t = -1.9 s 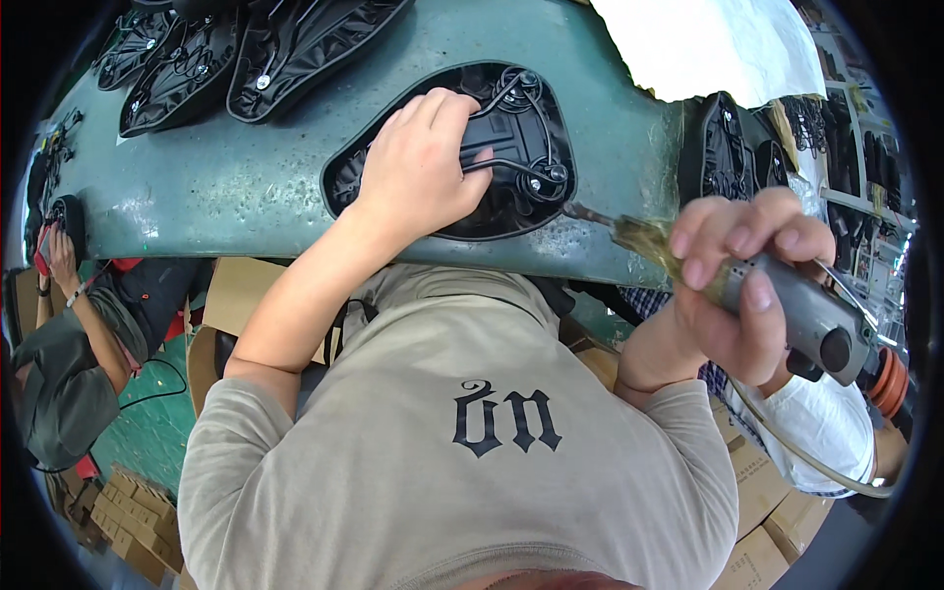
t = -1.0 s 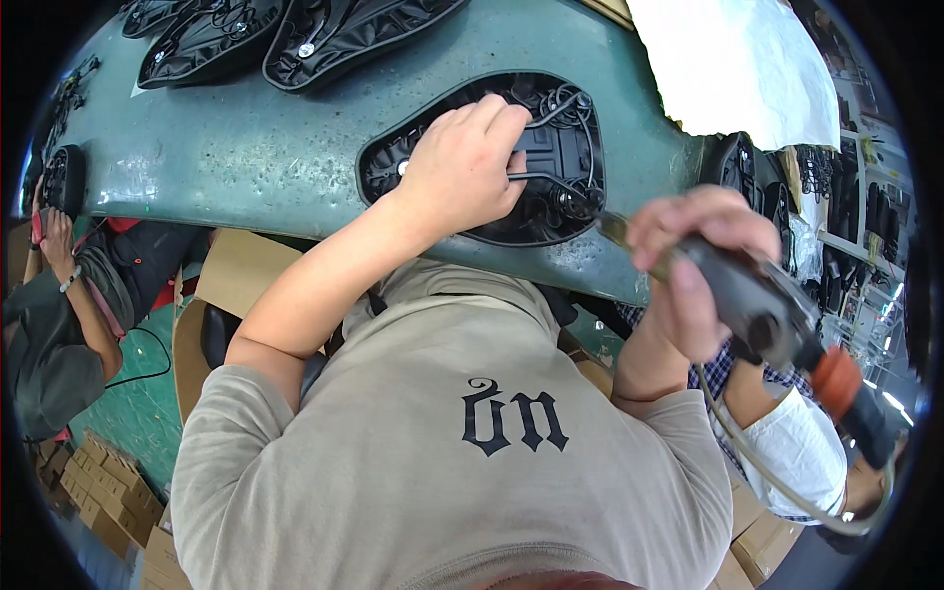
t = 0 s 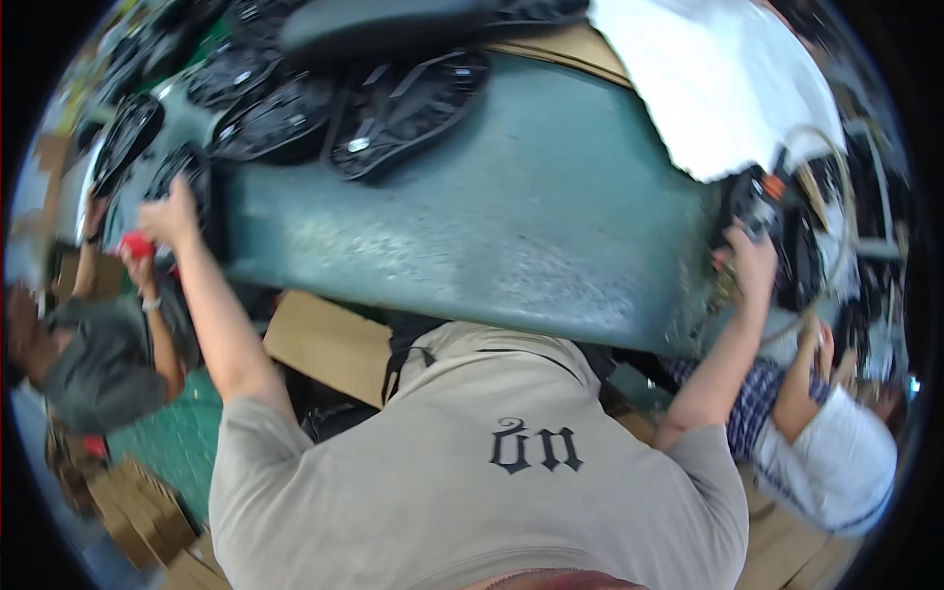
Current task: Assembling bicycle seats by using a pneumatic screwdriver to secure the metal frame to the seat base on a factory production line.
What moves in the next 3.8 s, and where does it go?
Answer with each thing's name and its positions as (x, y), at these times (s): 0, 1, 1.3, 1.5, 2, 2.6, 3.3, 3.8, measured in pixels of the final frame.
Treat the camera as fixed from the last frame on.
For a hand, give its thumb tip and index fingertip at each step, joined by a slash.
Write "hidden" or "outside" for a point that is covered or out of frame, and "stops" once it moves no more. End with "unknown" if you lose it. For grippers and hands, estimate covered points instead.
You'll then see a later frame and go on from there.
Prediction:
grey pneumatic screwdriver: (752, 224) (684, 243) (631, 185) (626, 187) (617, 182) (762, 339) (699, 306) (769, 339)
black bicycle seat: (184, 199) (144, 203) stops
black bicycle seat: (727, 214) (584, 224) (580, 235) (579, 236) (577, 241) (516, 231) (510, 226) (484, 261)
left hand: (181, 174)/(152, 203) (549, 277)/(536, 210) (550, 280)/(537, 212) (551, 280)/(535, 211) (549, 278)/(531, 211) (470, 283)/(451, 202) (527, 228)/(524, 186) (467, 229)/(493, 213)
right hand: (729, 230)/(732, 228) (601, 220)/(629, 181) (548, 190)/(568, 151) (538, 193)/(558, 160) (538, 197)/(538, 157) (756, 346)/(775, 276) (622, 281)/(645, 264) (760, 331)/(792, 265)

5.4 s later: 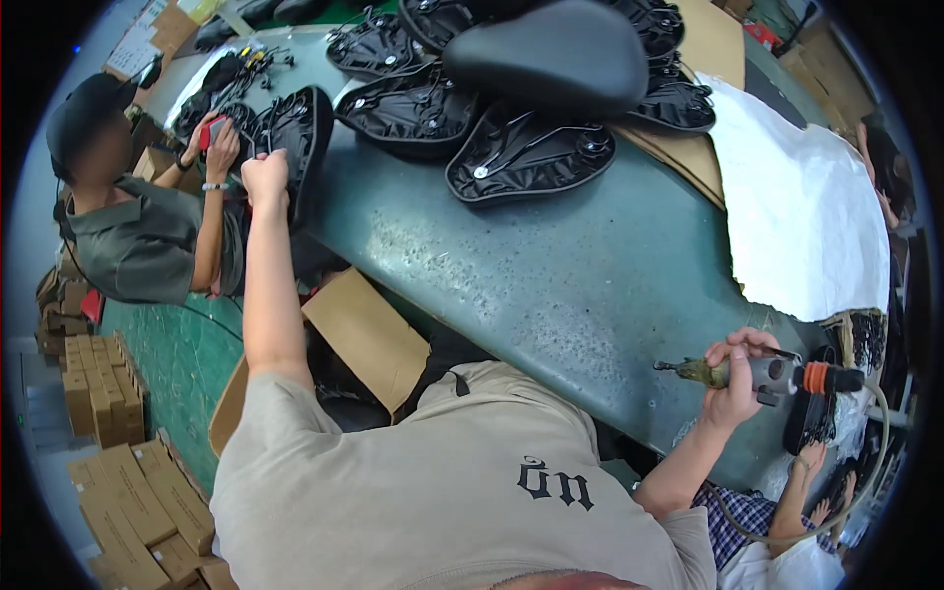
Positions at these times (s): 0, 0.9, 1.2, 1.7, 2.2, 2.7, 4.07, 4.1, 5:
grey pneumatic screwdriver: hidden (741, 375) (738, 384) (733, 373) (731, 386) (737, 383) (722, 377) (722, 378) (742, 355)
black bicycle seat: (295, 147) (255, 139) stops
black bicycle seat: (450, 18) outside outside (300, 63) (328, 50) stops
black bicycle seat: (549, 59) (549, 59) (549, 59) (549, 59) (571, 47) (563, 38) (447, 23) stops
black bicycle seat: (528, 155) (528, 155) (528, 155) (528, 155) (528, 155) (528, 155) (528, 155) (528, 155) (327, 205)
left hand: (276, 151)/(268, 158) outside outside (287, 73)/(273, 76) (477, 85)/(508, 10) (481, 76)/(501, 16) (291, 91)/(267, 100) (302, 87)/(277, 92) (300, 224)/(285, 193)

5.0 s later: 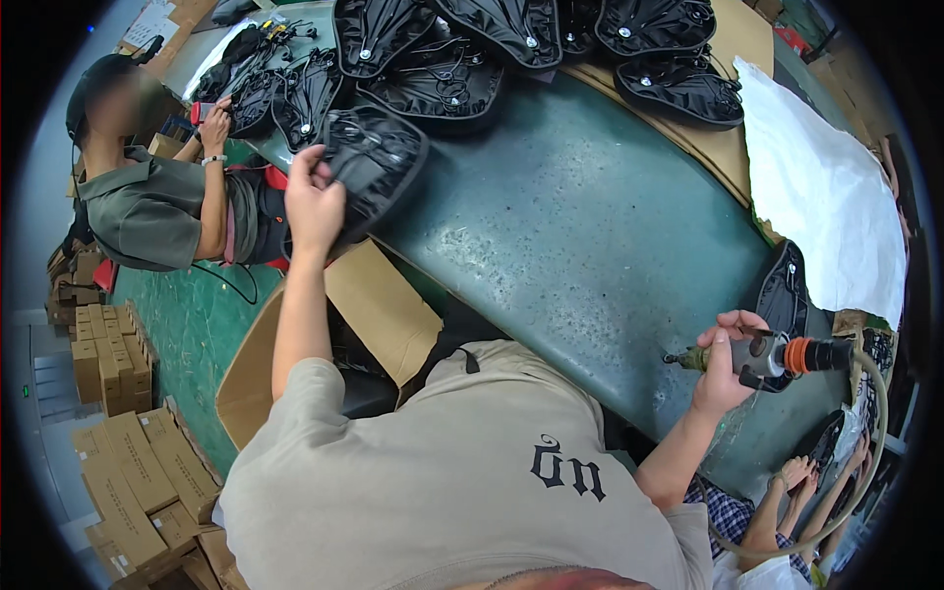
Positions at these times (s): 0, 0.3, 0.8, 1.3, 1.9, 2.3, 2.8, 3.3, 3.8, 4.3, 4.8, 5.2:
grey pneumatic screwdriver: (755, 357) (756, 350) (733, 362) (760, 375) (767, 360) (753, 357) (766, 360) (769, 361) (770, 366) (749, 378) (808, 487) (797, 266)
black bicycle seat: (366, 165) (348, 151) stops
black bicycle seat: outside outside outside outside (289, 60) (292, 62) (297, 51) (300, 65) (296, 69) (313, 92) stops
black bicycle seat: (782, 299) (782, 299) (782, 299) (782, 299) (782, 299) (782, 299) (782, 299) (782, 299) (782, 299) (782, 299) (713, 307) (592, 283)
left hand: (336, 180)/(326, 148) (337, 148)/(308, 129) (666, 8)/outside outside (313, 86)/(280, 88) (326, 79)/(284, 95) (340, 59)/(302, 79) (371, 85)/(326, 73) (361, 72)/(335, 62) (707, 229)/(705, 218) (681, 269)/(670, 259) (571, 242)/(545, 239)
right hand: (718, 332)/(740, 314) (720, 326)/(743, 309) (705, 338)/(731, 325) (730, 345)/(752, 334) (737, 334)/(754, 318) (722, 331)/(743, 315) (734, 334)/(753, 319) (738, 334)/(758, 319) (741, 337)/(761, 324) (717, 347)/(746, 337) (798, 456)/(831, 419) (756, 233)/(774, 203)

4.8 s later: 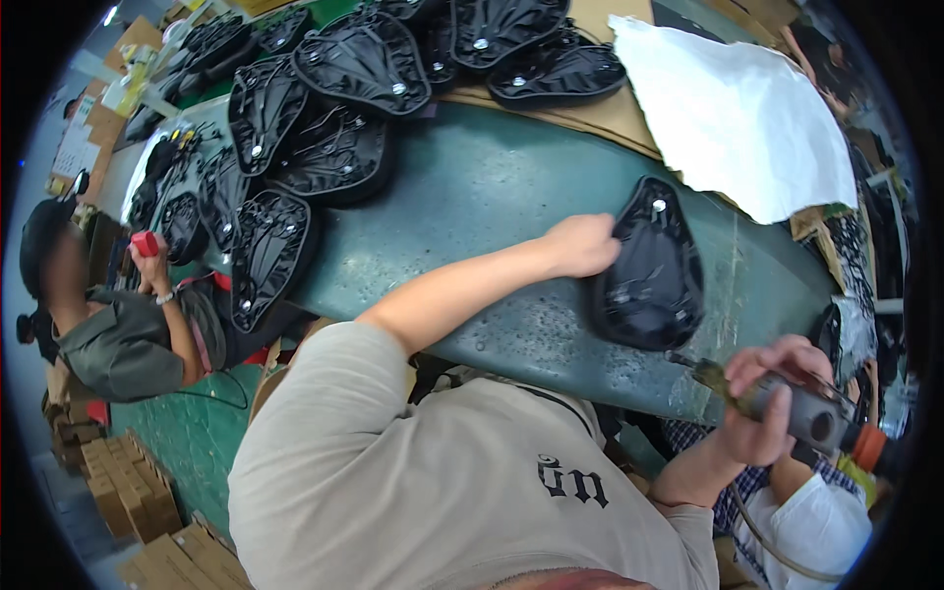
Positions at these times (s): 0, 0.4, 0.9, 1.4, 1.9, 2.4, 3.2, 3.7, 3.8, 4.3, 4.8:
grey pneumatic screwdriver: (797, 413) (695, 208) (578, 127) (557, 116) (642, 154) (714, 260) (706, 299) (641, 310) (641, 318) (709, 329) (711, 282)
black bicycle seat: (649, 268) (517, 295) (517, 297) (517, 295) (511, 291) (506, 271) (495, 264) (495, 266) (494, 268) (488, 261) (366, 170)
left hand: (609, 243)/(597, 236) (490, 260)/(468, 264) (495, 262)/(478, 261) (494, 259)/(477, 260) (465, 255)/(456, 257) (503, 251)/(519, 233) (499, 253)/(504, 230) (502, 269)/(507, 234) (505, 269)/(511, 235) (499, 265)/(500, 231) (346, 194)/(314, 205)
right hand: (774, 387)/(799, 337) (640, 193)/(649, 156) (530, 139)/(530, 122) (514, 139)/(515, 126) (578, 162)/(571, 117) (669, 251)/(672, 196) (695, 296)/(691, 220) (587, 291)/(610, 253) (582, 296)/(601, 267) (671, 316)/(699, 253) (667, 267)/(682, 246)

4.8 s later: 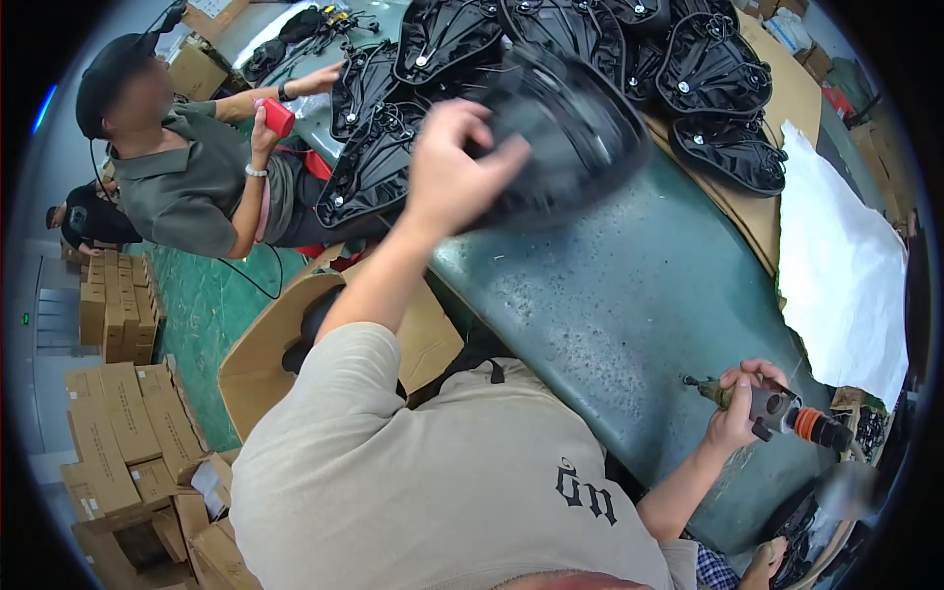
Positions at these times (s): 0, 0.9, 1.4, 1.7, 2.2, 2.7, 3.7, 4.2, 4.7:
grey pneumatic screwdriver: (767, 409) (770, 409) (772, 366) (767, 377) (773, 392) (758, 408) (726, 438) stops
black bicycle seat: (549, 143) (385, 85) (355, 108) stops
black bicycle seat: (712, 66) (712, 66) (712, 66) (712, 66) (712, 66) (712, 66) (734, 68) (740, 25) (393, 63)
left hand: (515, 153)/(477, 146) (371, 106)/(350, 94) (436, 196)/(433, 182) (468, 220)/(468, 205) (762, 294)/(838, 122) unknown
right hand: (741, 375)/(762, 365) (751, 375)/(768, 368) (748, 339)/(762, 334) (742, 351)/(755, 343) (738, 350)/(765, 342) (710, 390)/(727, 391) (706, 395)/(736, 395) (714, 406)/(743, 404) (708, 395)/(735, 392)

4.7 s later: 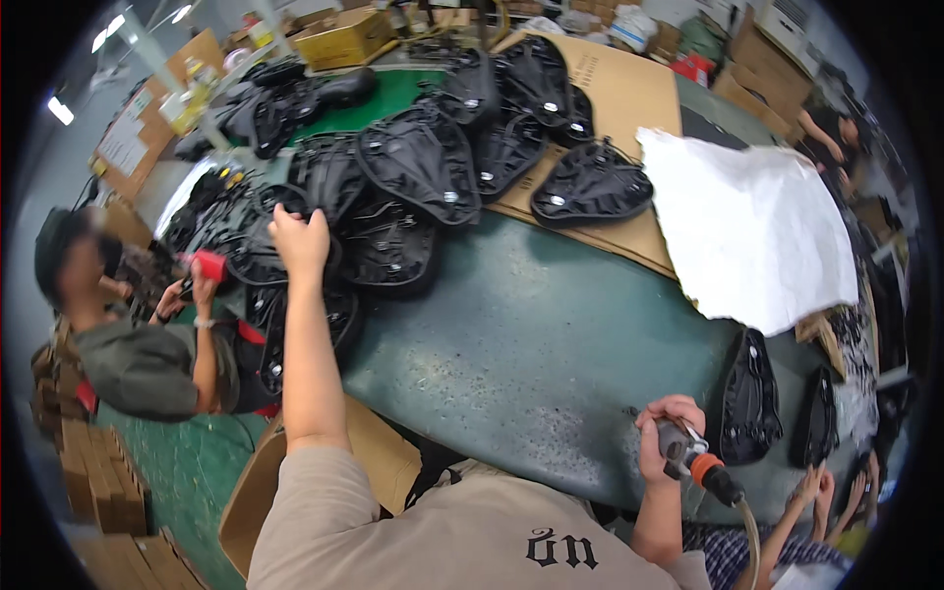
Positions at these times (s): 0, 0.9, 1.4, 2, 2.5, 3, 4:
grey pneumatic screwdriver: (679, 445) (683, 413) (708, 376) (652, 408) (656, 409) (704, 444) (644, 410)
black bicycle seat: (280, 239) (246, 226) (246, 226) (246, 226) hidden hidden hidden
black bicycle seat: (593, 184) (593, 184) (596, 187) (547, 173) (292, 238) (305, 244) (305, 244)
black bicycle seat: (748, 395) (748, 395) (748, 395) (748, 395) (748, 395) (624, 366) (616, 363)
left hand: (302, 212)/(269, 207) (539, 351)/(552, 337) (572, 233)/(568, 205) (535, 191)/(498, 157) (298, 213)/(273, 225) (568, 430)/(577, 360) (582, 439)/(582, 383)
right hand: (646, 420)/(669, 406) (661, 418)/(670, 411) (682, 383)/(690, 371) (621, 440)/(627, 424) (628, 434)/(634, 418) (647, 416)/(681, 399) (590, 394)/(608, 376)

